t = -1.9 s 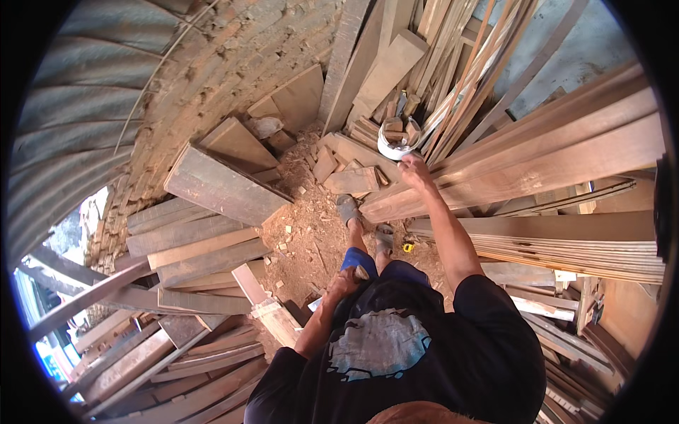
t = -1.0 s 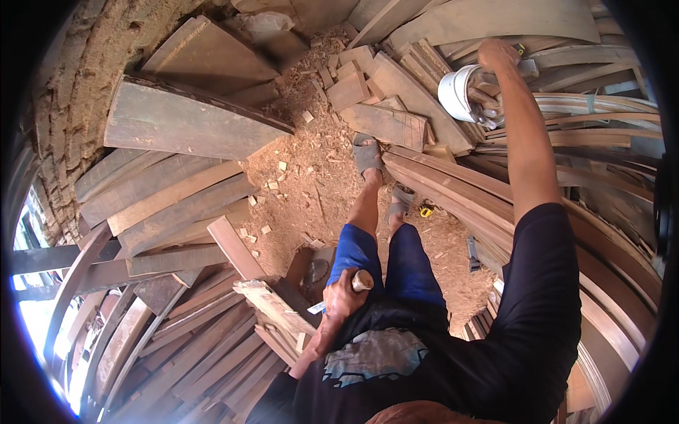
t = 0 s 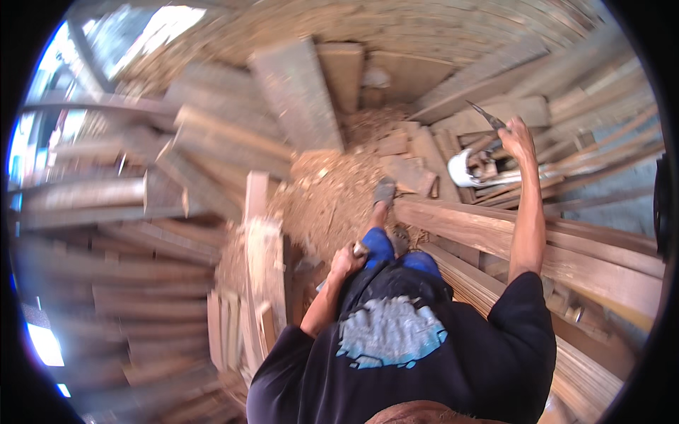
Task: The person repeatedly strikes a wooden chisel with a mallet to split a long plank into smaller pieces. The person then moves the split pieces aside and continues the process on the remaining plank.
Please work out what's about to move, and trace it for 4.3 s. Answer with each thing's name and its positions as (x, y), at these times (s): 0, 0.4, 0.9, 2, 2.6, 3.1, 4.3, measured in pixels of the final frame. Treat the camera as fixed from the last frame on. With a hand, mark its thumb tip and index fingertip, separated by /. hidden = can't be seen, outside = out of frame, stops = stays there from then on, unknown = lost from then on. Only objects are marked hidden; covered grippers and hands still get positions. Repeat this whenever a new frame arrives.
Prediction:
chisel with pale wooden handle: (354, 253) (345, 296) (364, 350) (379, 378) (364, 407) (333, 410) (289, 412)
slim dark metal chisel: (488, 117) (393, 185) (345, 249) (324, 325) (330, 380) stops
long grooved wooden plank: (255, 318) (255, 318) (255, 318) (255, 318) (255, 318) (255, 318) (289, 416)
left hand: (366, 256)/(357, 246) (355, 298)/(346, 292) (373, 349)/(366, 347) (372, 377)/(382, 373) (359, 404)/(365, 404) (328, 408)/(331, 406) (293, 412)/(283, 410)
right hand: (504, 130)/(510, 124) (389, 214)/(391, 209) (334, 308)/(332, 301) (306, 378)/(306, 376) (312, 418)/(311, 413) (274, 394)/(272, 389) (288, 401)/(283, 397)

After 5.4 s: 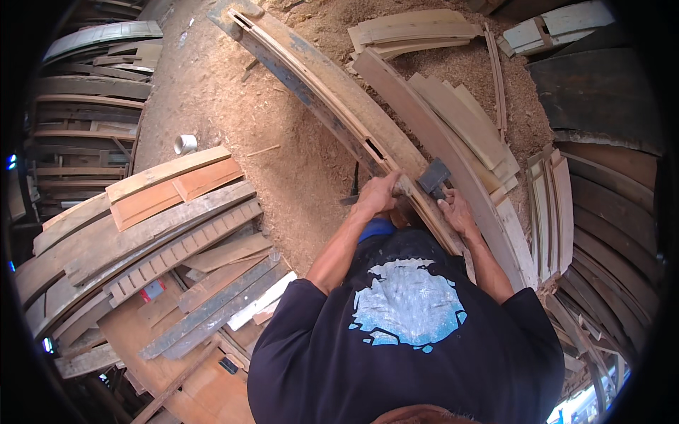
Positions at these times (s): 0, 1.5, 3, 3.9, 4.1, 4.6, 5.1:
chisel with pale wooden handle: (399, 185) (363, 109) (362, 151) (368, 116) (378, 132) (320, 192) (342, 250)
dark hatchet-shaped mallet: (434, 178) (554, 107) (368, 127) (479, 74) (390, 110) (426, 164) (418, 188)
long grooved wooden plank: (363, 136) (376, 155) stops
left hand: (394, 196)/(398, 174) (383, 109)/(372, 103) (378, 143)/(374, 128) (386, 117)/(377, 111) (400, 123)/(398, 104) (334, 188)/(324, 186) (347, 257)/(346, 249)
right hand: (438, 207)/(446, 193) (483, 136)/(496, 106) (405, 158)/(405, 144) (434, 120)/(445, 111) (414, 147)/(418, 133) (423, 188)/(434, 188) (423, 206)/(434, 205)

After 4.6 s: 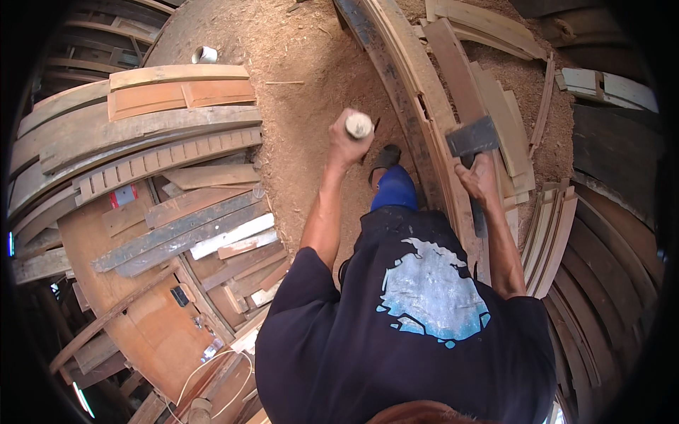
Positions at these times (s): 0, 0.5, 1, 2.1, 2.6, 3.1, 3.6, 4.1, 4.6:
chisel with pale wooden handle: (358, 127) (340, 203) (344, 194) (426, 74) (435, 73) (437, 68) (438, 75) (434, 69) (442, 93)
dark hatchet-shaped mallet: (472, 140) (453, 165) (447, 166) (523, 117) (574, 127) (576, 95) (577, 84) (578, 82) (476, 80)
left hand: (373, 128)/(363, 122) (344, 212)/(344, 204) (348, 204)/(348, 198) (449, 85)/(439, 79) (452, 85)/(446, 76) (454, 79)/(448, 71) (455, 86)/(449, 76) (452, 80)/(445, 71) (457, 99)/(461, 80)
right hand: (459, 163)/(467, 167) (444, 183)/(455, 186) (440, 186)/(451, 185) (496, 135)/(496, 142) (539, 126)/(537, 130) (541, 97)/(537, 95) (536, 86)/(535, 76) (539, 83)/(536, 75) (476, 109)/(483, 108)

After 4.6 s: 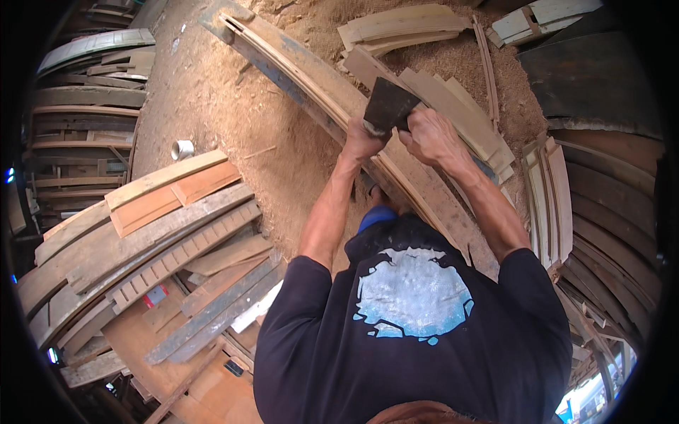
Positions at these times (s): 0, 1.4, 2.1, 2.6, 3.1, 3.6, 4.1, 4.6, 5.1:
chisel with pale wooden handle: (372, 128) (358, 112) (361, 115) (372, 121) (364, 136) (353, 119) (359, 124) (364, 147) (345, 110)
dark hatchet-shaped mallet: (390, 106) (493, 65) (441, 69) (419, 90) (397, 114) (422, 96) (414, 90) (370, 127) (462, 72)
left hand: (388, 126)/(385, 107) (376, 115)/(367, 113) (380, 117)/(372, 113) (389, 124)/(383, 116) (383, 138)/(377, 128) (372, 120)/(363, 117) (380, 126)/(372, 117) (386, 141)/(381, 123) (368, 108)/(358, 107)
right hand: (400, 135)/(409, 128) (442, 92)/(442, 85) (419, 106)/(420, 97) (409, 123)/(410, 113) (394, 137)/(397, 127) (407, 131)/(405, 122) (395, 124)/(396, 115) (384, 141)/(393, 137) (424, 106)/(422, 102)

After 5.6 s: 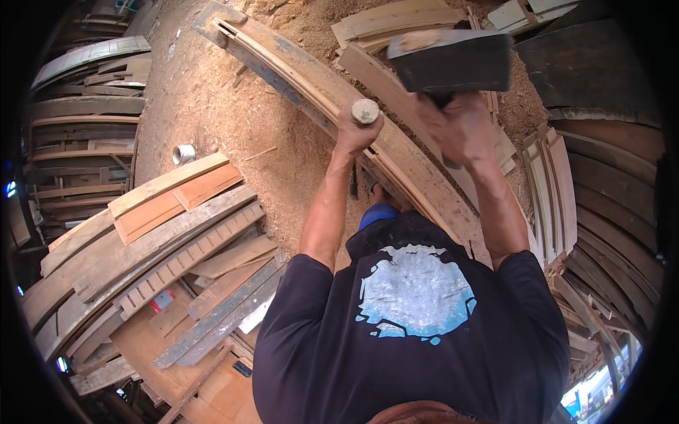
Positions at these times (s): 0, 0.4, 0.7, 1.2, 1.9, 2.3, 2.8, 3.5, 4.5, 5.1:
chisel with pale wooden handle: (365, 112) (369, 120) (365, 119) (357, 133) (353, 113) (376, 122) (358, 139) (370, 129) (345, 108) (351, 107)
dark hatchet-shaped mallet: (450, 64) (460, 44) (520, 87) (416, 95) (454, 66) (404, 90) (382, 112) (396, 94) (446, 78) (466, 64)
left hand: (381, 114)/(372, 108) (384, 120)/(376, 117) (382, 120)/(373, 117) (376, 130)/(368, 123) (372, 114)/(363, 111) (391, 123)/(386, 113) (378, 135)/(373, 122) (385, 130)/(382, 118) (369, 106)/(356, 105) (372, 107)/(363, 103)
right hand: (413, 98)/(415, 90) (434, 98)/(439, 83) (444, 103)/(441, 94) (395, 125)/(398, 111) (427, 113)/(428, 98) (419, 127)/(422, 114) (399, 151)/(400, 133) (401, 130)/(405, 119) (412, 122)/(415, 107) (425, 105)/(427, 98)

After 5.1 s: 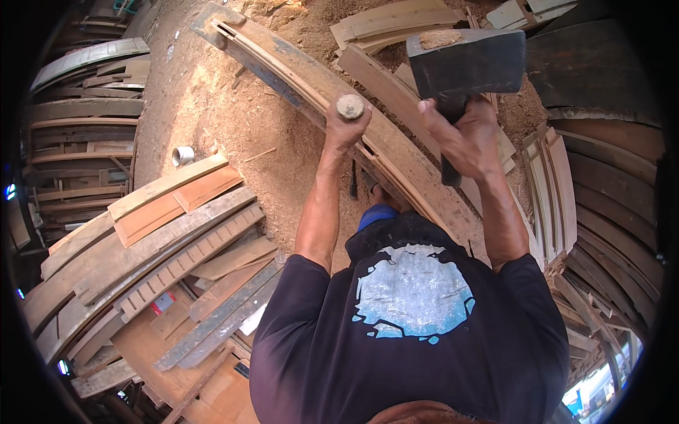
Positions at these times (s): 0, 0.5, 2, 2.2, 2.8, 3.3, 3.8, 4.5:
chisel with pale wooden handle: (350, 108) (369, 124) (355, 107) (354, 105) (369, 126) (361, 116) (368, 132) (359, 146)
dark hatchet-shaped mallet: (465, 66) (376, 100) (458, 56) (469, 51) (388, 106) (434, 65) (406, 100) (376, 115)
left hand: (371, 108)/(361, 104) (383, 113)/(380, 97) (375, 110)/(366, 106) (373, 109)/(364, 106) (386, 126)/(380, 109) (378, 119)/(370, 112) (384, 130)/(381, 119) (376, 140)/(367, 129)
right hand: (424, 107)/(426, 99) (395, 125)/(397, 107) (425, 100)/(430, 91) (431, 97)/(437, 89) (406, 138)/(410, 124) (411, 114)/(414, 101) (397, 130)/(400, 114) (387, 152)/(390, 133)

